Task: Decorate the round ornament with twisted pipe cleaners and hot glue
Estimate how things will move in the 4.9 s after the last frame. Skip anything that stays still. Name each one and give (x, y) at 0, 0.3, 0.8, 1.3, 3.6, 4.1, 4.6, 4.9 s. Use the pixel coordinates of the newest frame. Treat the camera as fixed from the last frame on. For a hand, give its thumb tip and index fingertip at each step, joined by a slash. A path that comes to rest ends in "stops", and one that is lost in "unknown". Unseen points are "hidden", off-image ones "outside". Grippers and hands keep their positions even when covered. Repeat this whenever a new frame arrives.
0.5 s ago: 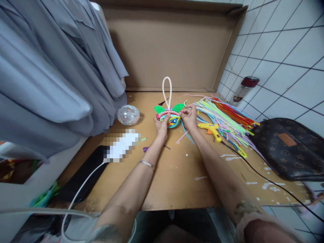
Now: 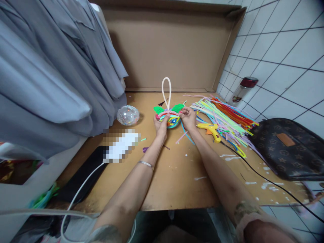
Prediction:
left hand: (169, 113)/(161, 113) (169, 113)/(161, 114) (168, 113)/(161, 114) (169, 113)/(161, 113) (159, 122)/(152, 117) (163, 119)/(156, 114) stops

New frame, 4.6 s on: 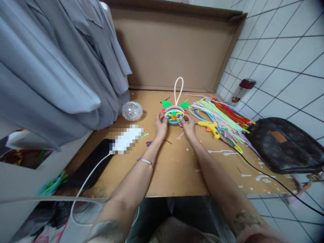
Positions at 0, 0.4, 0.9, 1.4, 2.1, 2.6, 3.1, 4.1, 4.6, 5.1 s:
left hand: (167, 116)/(160, 112) (167, 116)/(160, 111) (167, 115)/(160, 110) (163, 115)/(159, 112) (169, 118)/(166, 127) (166, 118)/(165, 127) unknown
right hand: (179, 116)/(179, 114) (179, 116)/(180, 114) (179, 115)/(182, 112) (184, 115)/(186, 114) (171, 128)/(167, 129) (170, 129)/(166, 130) (166, 134)/(163, 134) (177, 122)/(175, 119) (176, 125)/(170, 121) (179, 122)/(175, 120)

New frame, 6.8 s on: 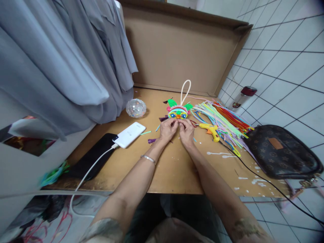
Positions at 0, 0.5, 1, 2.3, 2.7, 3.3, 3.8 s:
left hand: (177, 122)/(178, 125) (177, 122)/(177, 125) (166, 118)/(168, 122) (159, 117)/(160, 115) (158, 115)/(160, 114) (177, 120)/(179, 121) (174, 120)/(175, 123)
right hand: (180, 124)/(175, 121) (179, 123)/(177, 121) (180, 122)/(180, 119) (185, 122)/(185, 123) unknown

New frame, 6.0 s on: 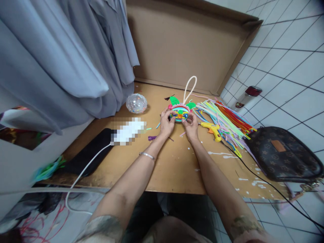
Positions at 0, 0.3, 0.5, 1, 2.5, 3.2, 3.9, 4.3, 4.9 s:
left hand: (174, 118)/(175, 115) (174, 117)/(176, 115) (175, 117)/(176, 115) (172, 113)/(169, 114) (169, 115)/(169, 110) (168, 113)/(169, 112) (165, 112)/(167, 113) stops
right hand: (182, 119)/(187, 115) (181, 119)/(185, 114) (181, 119)/(185, 114) (181, 118)/(188, 114) (183, 118)/(190, 113) (190, 120)/(191, 117) (188, 126)/(183, 124) (181, 131)/(178, 129) (180, 130)/(177, 127)

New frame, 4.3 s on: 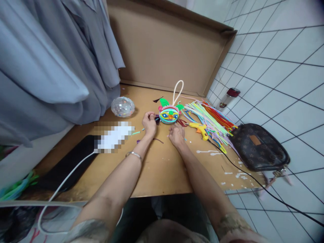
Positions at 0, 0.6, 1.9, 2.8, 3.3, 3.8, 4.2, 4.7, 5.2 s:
bundle of red, orange and blue pipe cleaners: (219, 115) (219, 115) (230, 96) (213, 110) (214, 111) (214, 111) (213, 110) (212, 110) (209, 108)
left hand: (152, 115)/(154, 115) (153, 116)/(155, 115) (154, 116)/(156, 116) (154, 115)/(156, 115) (154, 115)/(156, 115) (154, 115)/(156, 115) (154, 115)/(156, 115) (155, 116)/(157, 115) (166, 119)/(167, 111)
right hand: (171, 132)/(168, 131) (170, 131)/(167, 129) (235, 111)/(237, 105) (223, 121)/(221, 121) (226, 120)/(225, 120) (228, 120)/(226, 117) (223, 123)/(222, 120) (224, 120)/(223, 121) (220, 120)/(221, 119)

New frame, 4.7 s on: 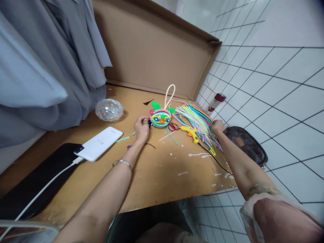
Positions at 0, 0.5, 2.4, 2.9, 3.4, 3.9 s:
long pink pipe cleaner: hidden hidden (216, 111) (158, 65) (135, 122) (137, 129)
left hand: (146, 120)/(148, 119) (157, 123)/(158, 115) (156, 124)/(158, 117) (155, 122)/(155, 119) stops
right hand: (212, 123)/(211, 124) (209, 123)/(210, 122) (228, 114)/(226, 114) (191, 97)/(187, 100) (166, 123)/(166, 125) (165, 114)/(167, 121)

